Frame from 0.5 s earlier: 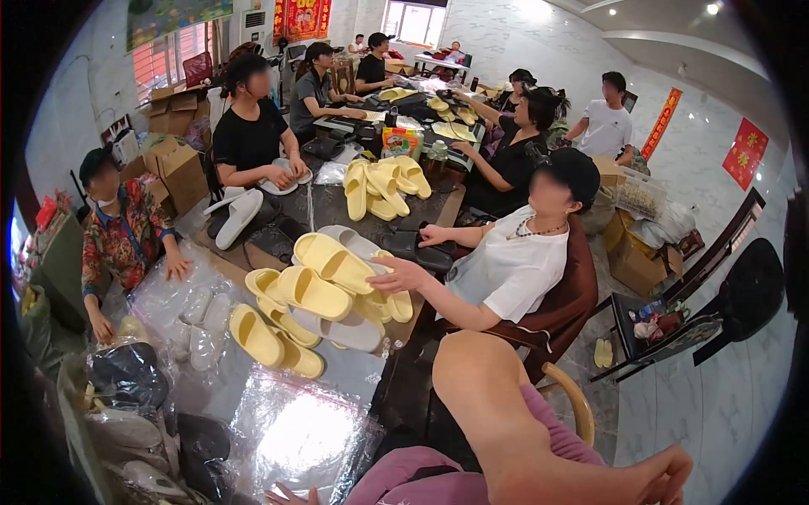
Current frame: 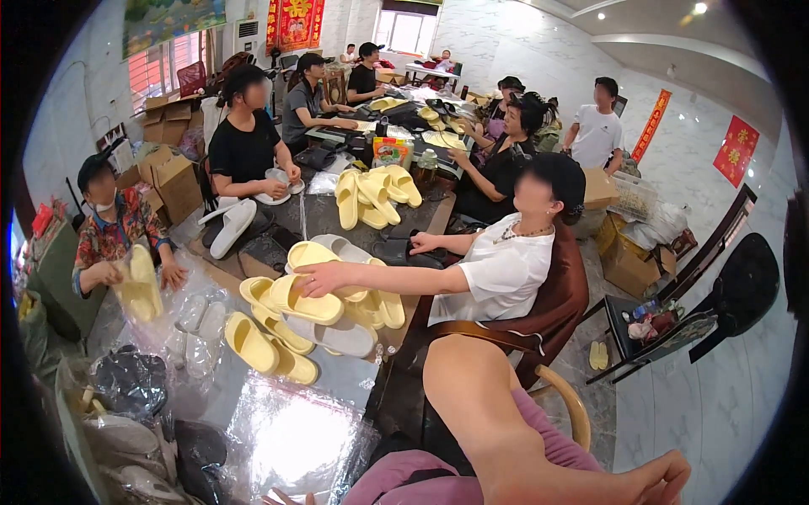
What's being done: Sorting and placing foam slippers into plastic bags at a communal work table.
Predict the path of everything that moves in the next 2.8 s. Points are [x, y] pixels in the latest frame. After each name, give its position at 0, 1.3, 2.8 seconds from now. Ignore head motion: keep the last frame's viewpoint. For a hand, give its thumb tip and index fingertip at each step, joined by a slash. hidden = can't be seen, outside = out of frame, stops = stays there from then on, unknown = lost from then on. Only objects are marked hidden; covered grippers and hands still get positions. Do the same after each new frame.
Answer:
black slippers in a clear plastic bag: [202, 460] [202, 460] [230, 442]
left hand: [310, 498]/[273, 494] [313, 487]/[275, 482] [311, 488]/[300, 487]

